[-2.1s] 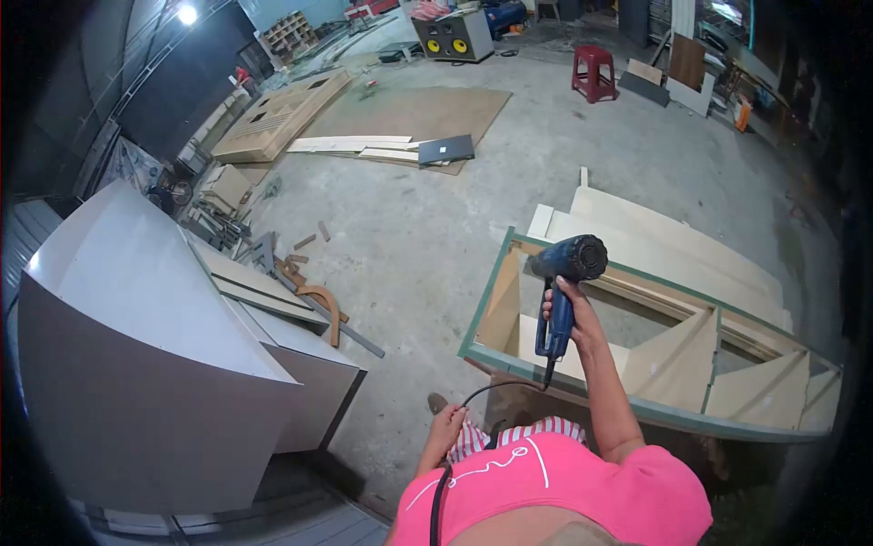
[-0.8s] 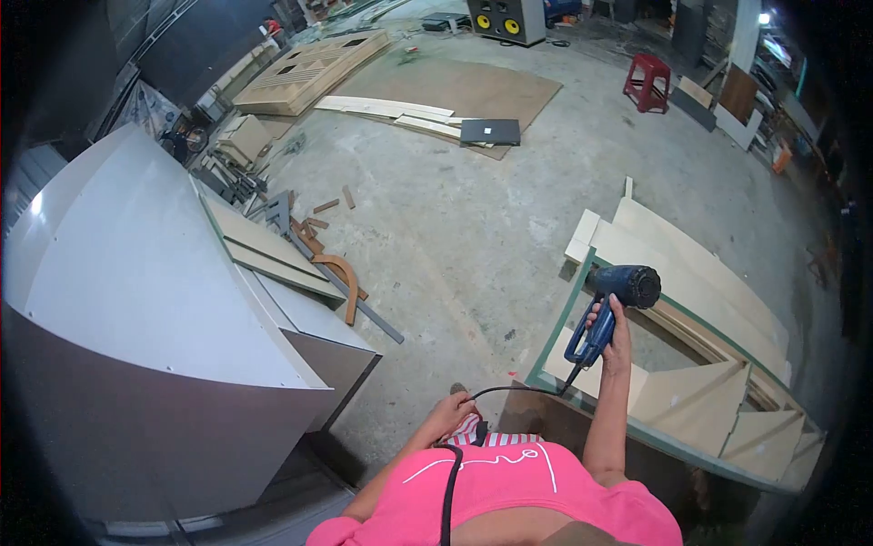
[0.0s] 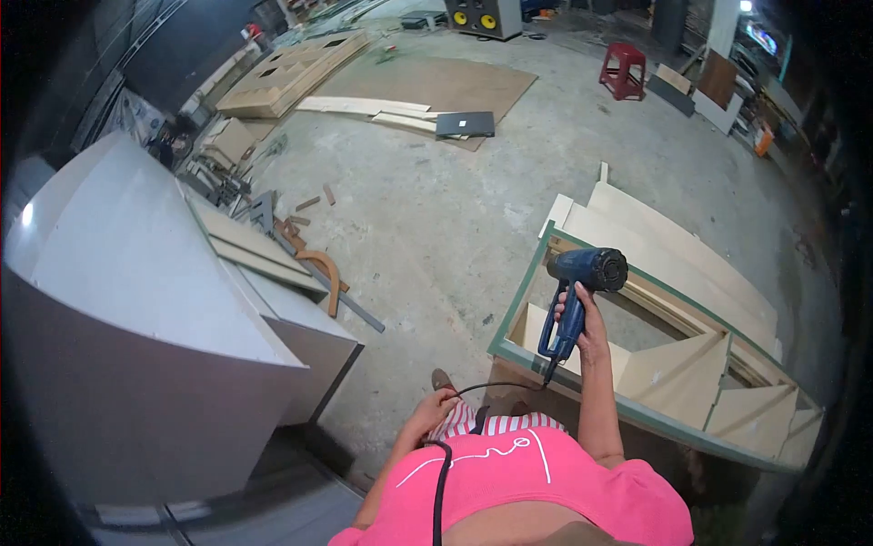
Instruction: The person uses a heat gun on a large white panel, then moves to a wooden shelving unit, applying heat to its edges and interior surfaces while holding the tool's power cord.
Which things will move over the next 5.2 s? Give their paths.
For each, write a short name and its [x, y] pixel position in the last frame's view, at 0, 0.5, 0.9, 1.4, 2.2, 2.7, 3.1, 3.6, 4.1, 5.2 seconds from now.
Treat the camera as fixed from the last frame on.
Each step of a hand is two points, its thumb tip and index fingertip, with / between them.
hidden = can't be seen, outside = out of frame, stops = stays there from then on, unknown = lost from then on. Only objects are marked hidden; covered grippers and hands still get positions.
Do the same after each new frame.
blue heat gun: [581, 280] [562, 288] [508, 281] [473, 283] [407, 194] [275, 148] [227, 141] [155, 147] [148, 163] [184, 184]
black power cord: [471, 389] [447, 384] [409, 348] [391, 340] [352, 294] [328, 254] [291, 245] [217, 245] [207, 260] [228, 257]
left hand: [456, 399]/[455, 398] [439, 388]/[439, 384] [400, 350]/[404, 348] [381, 340]/[386, 339] [345, 294]/[346, 304] [322, 256]/[329, 265] [291, 247]/[298, 251] [220, 245]/[225, 245] [212, 261]/[217, 261] [228, 257]/[234, 260]
right hand: [580, 284]/[571, 289] [564, 291]/[553, 294] [508, 283]/[499, 283] [469, 288]/[466, 287] [401, 201]/[402, 203] [280, 151]/[279, 161] [233, 142]/[229, 153] [160, 148]/[154, 159] [153, 162]/[149, 172] [189, 178]/[187, 191]

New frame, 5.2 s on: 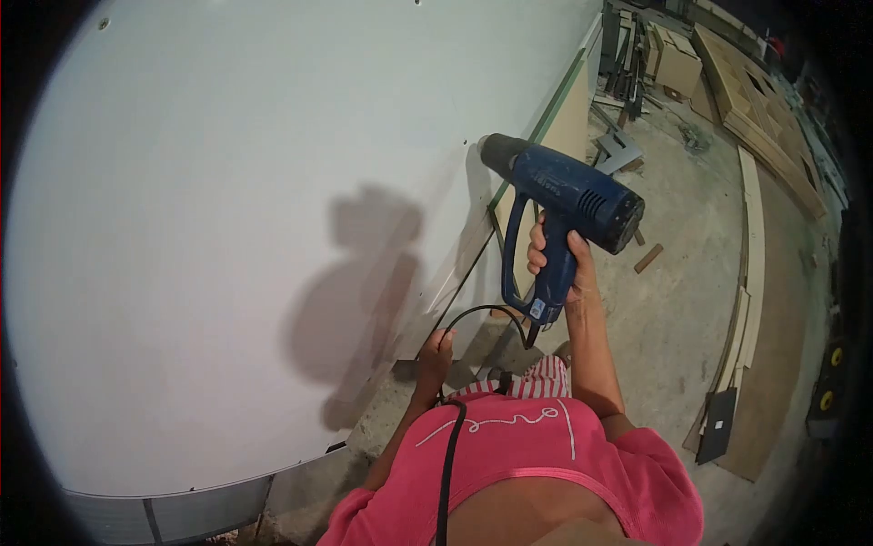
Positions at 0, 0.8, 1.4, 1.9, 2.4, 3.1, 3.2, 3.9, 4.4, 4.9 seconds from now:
blue heat gun: [561, 205] [549, 202] hidden hidden hidden hidden hidden hidden hidden [727, 106]
black power cord: [453, 322] [451, 320] [363, 274] [361, 287] [353, 306] [352, 338] [348, 343] [368, 354] [494, 326] [734, 241]
left hand: [448, 333]/[452, 332] [447, 333]/[446, 331] [372, 301]/[388, 293] [370, 316]/[385, 306] [365, 337]/[380, 326] [364, 369]/[376, 351] [362, 373]/[375, 354] [373, 365]/[389, 355] [492, 304]/[482, 294] [725, 186]/[694, 154]
right hand: [575, 233]/[545, 218] [568, 234]/[534, 221] outside outside unknown

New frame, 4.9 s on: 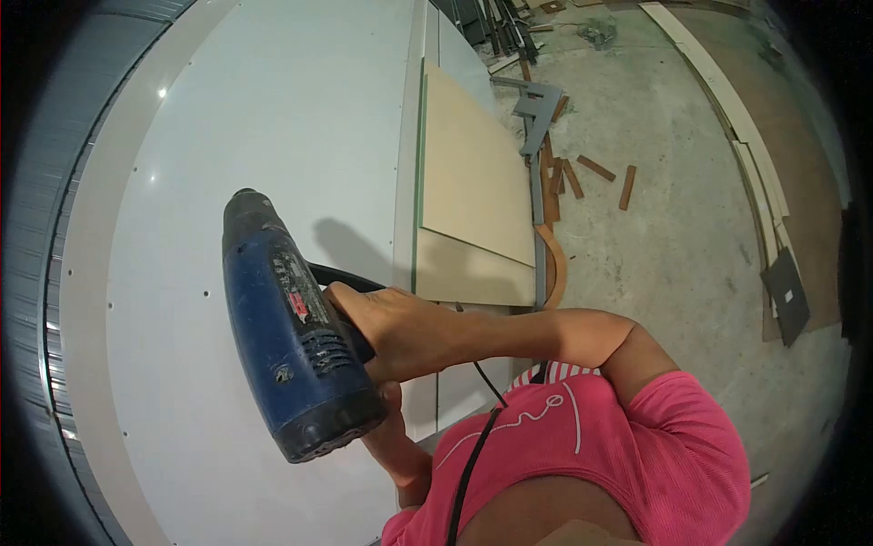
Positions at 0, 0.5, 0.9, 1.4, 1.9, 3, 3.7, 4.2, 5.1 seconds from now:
blue heat gun: [297, 328] [282, 276] [225, 229] [177, 175] [183, 158] [236, 47] outside [268, 6] outside
black power cord: [488, 382] [459, 293] [420, 131] [338, 152] [370, 162] [450, 63] [460, 35] [479, 17] outside
left hand: [386, 380]/[351, 357] [361, 262]/[290, 255] [251, 189]/[230, 194] [201, 150]/[185, 166] [204, 135]/[191, 155] [261, 32]/[240, 51] outside [281, 2]/[275, 13] outside
right hand: [351, 381]/[336, 321] [353, 286]/[300, 237] [356, 218]/[305, 182] [330, 167]/[310, 165] [375, 164]/[370, 170] [471, 50]/[472, 58] [486, 25]/[480, 34] [495, 12]/[487, 23] outside

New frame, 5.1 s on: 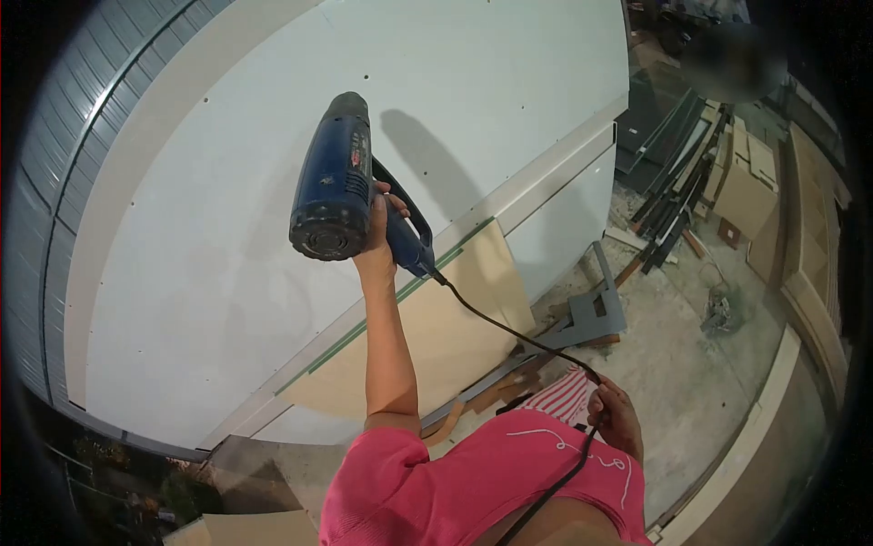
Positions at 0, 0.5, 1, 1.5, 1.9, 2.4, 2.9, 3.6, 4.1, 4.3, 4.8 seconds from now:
blue heat gun: [344, 191] [395, 127] [422, 123] [475, 189] [468, 188] [424, 51] [417, 3] outside outside outside outside
black power cord: [576, 362] [624, 253] [629, 222] [637, 204] [629, 201] [621, 167] [625, 168] [635, 179] [644, 183] [646, 183] [654, 186]
left hand: [383, 194]/[380, 186] [430, 128]/[421, 124] [457, 123]/[442, 121] [503, 190]/[499, 188] [493, 188]/[490, 188] [464, 55]/[440, 51] [450, 3]/[439, 9] outside/[457, 3] outside outside outside/[525, 2]
right hand: [604, 385]/[590, 376] [652, 262]/[637, 262] [655, 224]/[641, 230] [658, 197]/[647, 205] [652, 194]/[643, 205] [646, 169]/[631, 175] [652, 177]/[634, 182] [658, 194]/[643, 193] [668, 202]/[654, 198] stops

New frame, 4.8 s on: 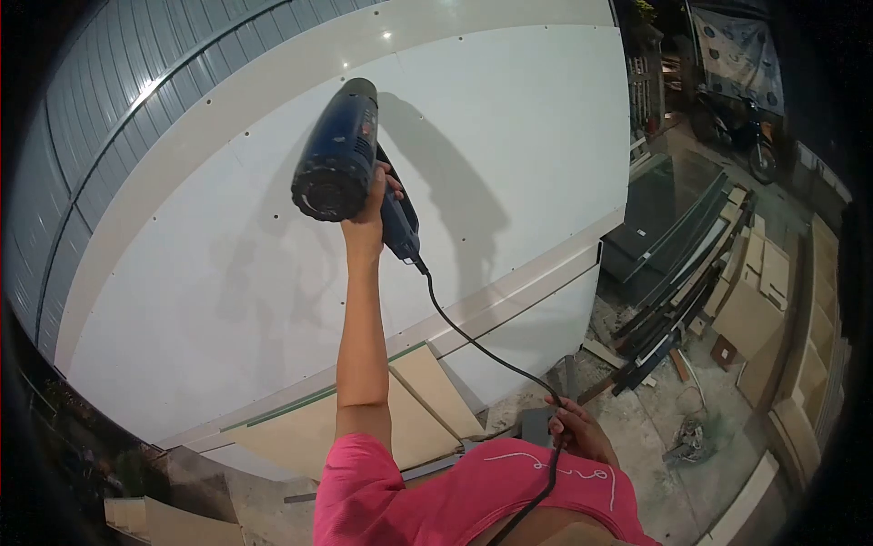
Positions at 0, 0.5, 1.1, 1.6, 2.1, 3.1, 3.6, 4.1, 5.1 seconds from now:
blue heat gun: [346, 160] [406, 177] [427, 241] [454, 296] [459, 293] [459, 88] [525, 122] [724, 308] [793, 382]
black power cord: [546, 388] [559, 393] [568, 395] [566, 412] [565, 414] [582, 346] [613, 378] [689, 459] [745, 350]
left hand: [382, 169]/[384, 167] [440, 195]/[439, 194] [453, 265]/[452, 262] [469, 320]/[469, 322] [475, 313]/[474, 312] [485, 103]/[486, 102] [542, 138]/[540, 137] [726, 334]/[727, 315] [779, 386]/[787, 370]
right hand: [561, 412]/[550, 402] [575, 414]/[562, 405] [587, 409]/[573, 407] [585, 416]/[569, 419] [587, 419]/[569, 421] [588, 379]/[575, 362] [612, 402]/[600, 385] [719, 443]/[713, 438] [786, 378]/[780, 379]

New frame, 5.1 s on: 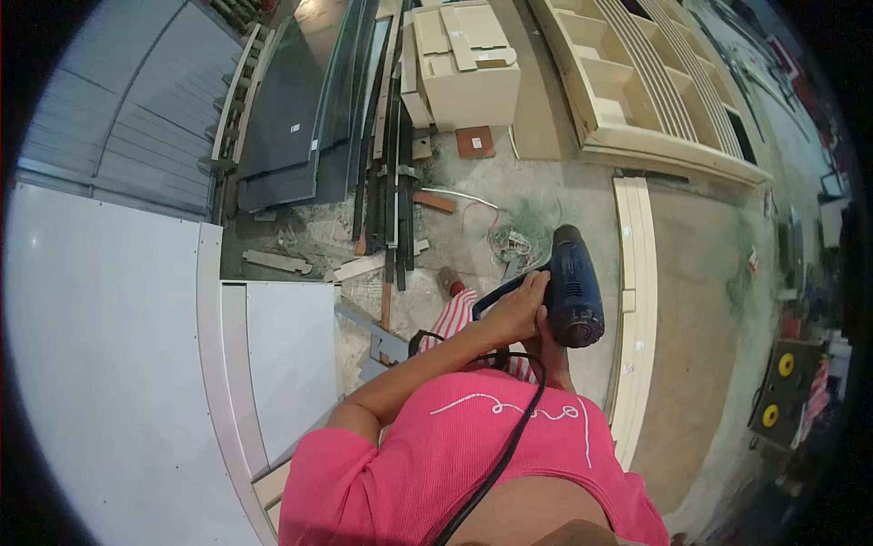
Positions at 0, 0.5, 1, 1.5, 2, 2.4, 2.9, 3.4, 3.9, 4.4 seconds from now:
blue heat gun: [567, 287] [522, 167] [523, 66] [520, 21] [505, 26] [470, 24] [462, 30] [448, 31] [432, 39] [432, 39]
black power cord: [426, 334] [380, 214] [419, 132] [449, 61] [459, 69] [446, 61] [446, 73] [445, 75] [437, 79] [437, 80]
left hand: [539, 312]/[543, 271] [464, 216]/[461, 171] [421, 142]/[409, 134] [444, 59]/[440, 68] [454, 67]/[449, 77] [443, 59]/[441, 68] [441, 72]/[438, 81] [440, 73]/[437, 83] [431, 78]/[430, 86] [428, 77]/[428, 87]
right hand: [544, 310]/[537, 294] [499, 173]/[494, 173] [515, 66]/[505, 75] [511, 21]/[511, 31] [495, 29]/[497, 34] [462, 29]/[464, 32] [456, 36]/[458, 38] [444, 35]/[447, 39] [430, 44]/[432, 46] [428, 43]/[430, 46]

